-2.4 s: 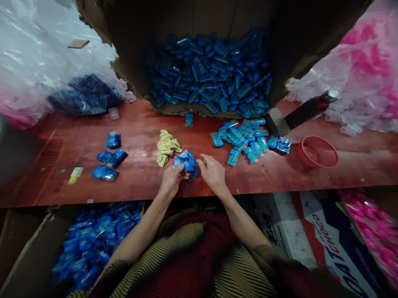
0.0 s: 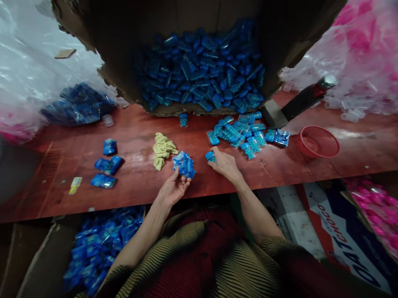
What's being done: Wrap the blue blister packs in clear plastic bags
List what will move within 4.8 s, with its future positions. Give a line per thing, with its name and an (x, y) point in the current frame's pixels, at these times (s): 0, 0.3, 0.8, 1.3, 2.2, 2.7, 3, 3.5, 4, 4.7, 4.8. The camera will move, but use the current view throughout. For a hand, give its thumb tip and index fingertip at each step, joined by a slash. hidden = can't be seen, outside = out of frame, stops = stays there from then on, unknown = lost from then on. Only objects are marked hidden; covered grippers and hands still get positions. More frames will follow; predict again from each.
blue dotted plastic pack: (211, 156) (213, 151) (207, 156) (200, 161) (200, 163) stops
left hand: (180, 168)/(180, 173) (179, 167)/(181, 173) (180, 164)/(182, 171) (178, 164)/(180, 173) (178, 166)/(179, 169) (174, 163)/(175, 166) (174, 163)/(176, 165) (175, 161)/(177, 164) stops
right hand: (210, 161)/(210, 152) (210, 149)/(211, 141) (208, 153)/(208, 145) (202, 159)/(206, 152) (201, 163)/(205, 153) (199, 166)/(207, 158) (199, 166)/(208, 159) (197, 168)/(207, 160) (198, 168)/(207, 161) stops

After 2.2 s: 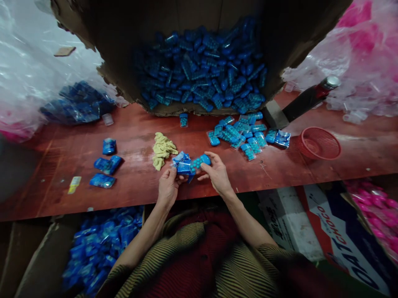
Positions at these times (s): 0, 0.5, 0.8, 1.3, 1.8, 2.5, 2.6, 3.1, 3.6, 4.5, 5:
blue dotted plastic pack: (200, 164) (198, 165) (198, 165) (198, 164) (198, 165) (199, 165) (198, 166) (200, 165) (198, 166) (198, 167) (193, 170)
right hand: (201, 164)/(205, 153) (199, 167)/(207, 159) (199, 167)/(208, 160) (197, 169)/(207, 161) (198, 169)/(207, 162) (200, 170)/(208, 162) (200, 171)/(208, 163) (200, 170)/(209, 162) (199, 171)/(207, 163) (199, 174)/(204, 165) (193, 176)/(199, 168)

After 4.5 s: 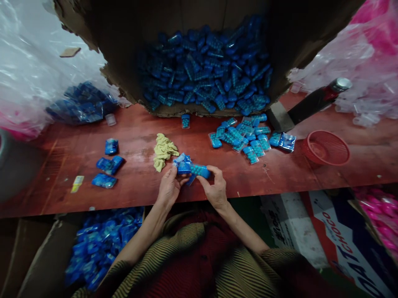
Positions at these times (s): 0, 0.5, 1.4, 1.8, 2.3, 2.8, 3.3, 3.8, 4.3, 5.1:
blue printed plastic sleeve: (185, 168) (188, 171) (187, 168) (192, 159) (194, 158) (187, 169) (187, 170) (188, 173) (188, 175) (118, 172)
blue dotted plastic pack: (198, 171) (194, 173) (191, 172) (197, 164) (199, 162) (191, 172) (190, 174) (191, 177) (192, 177) (118, 172)
left hand: (178, 165)/(180, 168) (181, 165)/(184, 167) (192, 168)/(195, 170) (173, 158)/(165, 147) (172, 156)/(166, 150) (187, 166)/(188, 164) (189, 174)/(194, 170) (193, 177)/(196, 173) (192, 177)/(196, 176) (136, 167)/(138, 164)
right hand: (199, 177)/(205, 168) (193, 179)/(200, 171) (192, 177)/(195, 170) (201, 168)/(205, 162) (201, 170)/(204, 162) (190, 182)/(194, 165) (189, 187)/(194, 155) (190, 190)/(190, 161) (193, 188)/(188, 167) (164, 160)/(168, 143)

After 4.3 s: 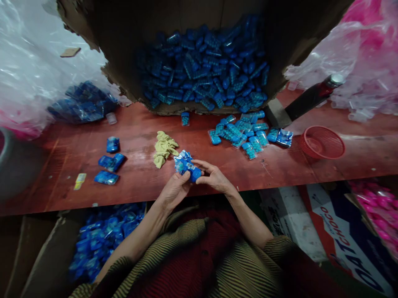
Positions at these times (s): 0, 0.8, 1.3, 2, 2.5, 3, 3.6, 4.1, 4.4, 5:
blue printed plastic sleeve: (188, 170) (121, 168) stops
blue dotted plastic pack: (192, 172) (121, 168) stops
left hand: (192, 171)/(196, 170) (138, 163)/(139, 160) (168, 155)/(161, 146) (182, 165)/(182, 165) (183, 165)/(183, 165) (182, 165)/(182, 168) (178, 169)/(181, 173) (184, 171)/(183, 174) (183, 168)/(183, 173) (177, 167)/(177, 171)
right hand: (193, 182)/(188, 162) (165, 156)/(168, 140) (180, 158)/(177, 150) (185, 165)/(183, 160) (184, 164)/(186, 169) (190, 160)/(186, 167) (195, 156)/(194, 153) (185, 168)/(182, 163) (187, 157)/(183, 156) (211, 142)/(204, 134)

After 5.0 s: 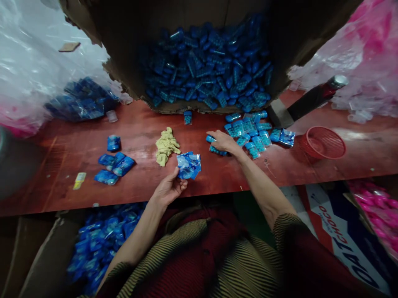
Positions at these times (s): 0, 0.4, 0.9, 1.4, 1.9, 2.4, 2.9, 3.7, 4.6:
blue dotted plastic pack: (213, 139) (213, 143) (218, 139) (200, 165) (201, 166) (200, 169) (195, 174) stops
left hand: (181, 167)/(182, 171) (182, 165)/(183, 171) (178, 165)/(180, 171) (180, 166)/(181, 172) (176, 169)/(178, 171) (175, 169)/(177, 172) (176, 167)/(178, 170) (187, 167)/(192, 170) (189, 169)/(190, 170)
right hand: (215, 142)/(208, 133) (216, 145)/(209, 135) (214, 140)/(212, 131) (201, 157)/(206, 155) (204, 162)/(205, 155) (205, 167)/(210, 161) (195, 175)/(200, 170) (193, 180)/(198, 176) (192, 182)/(196, 176)

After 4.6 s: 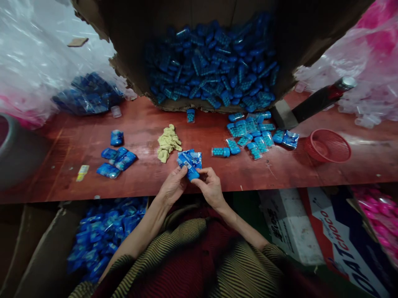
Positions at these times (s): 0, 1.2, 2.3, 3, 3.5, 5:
blue printed plastic sleeve: (188, 167) (190, 168) (136, 170) stops
blue dotted plastic pack: (192, 172) (194, 171) (137, 172) stops
blue dotted plastic pack: (221, 152) (221, 152) (221, 152) (221, 152) (221, 152) (205, 170)
blue printed plastic sleeve: hidden hidden (189, 157) (188, 161) (189, 160) (189, 167)
left hand: (189, 165)/(191, 167) (195, 174)/(199, 176) (179, 164)/(174, 161) (190, 165)/(188, 167) (193, 164)/(193, 167) (183, 163)/(185, 168)
right hand: (192, 179)/(196, 173) (193, 178)/(190, 167) (197, 165)/(197, 166) (192, 162)/(193, 167) (197, 159)/(200, 168) (202, 173)/(199, 166)

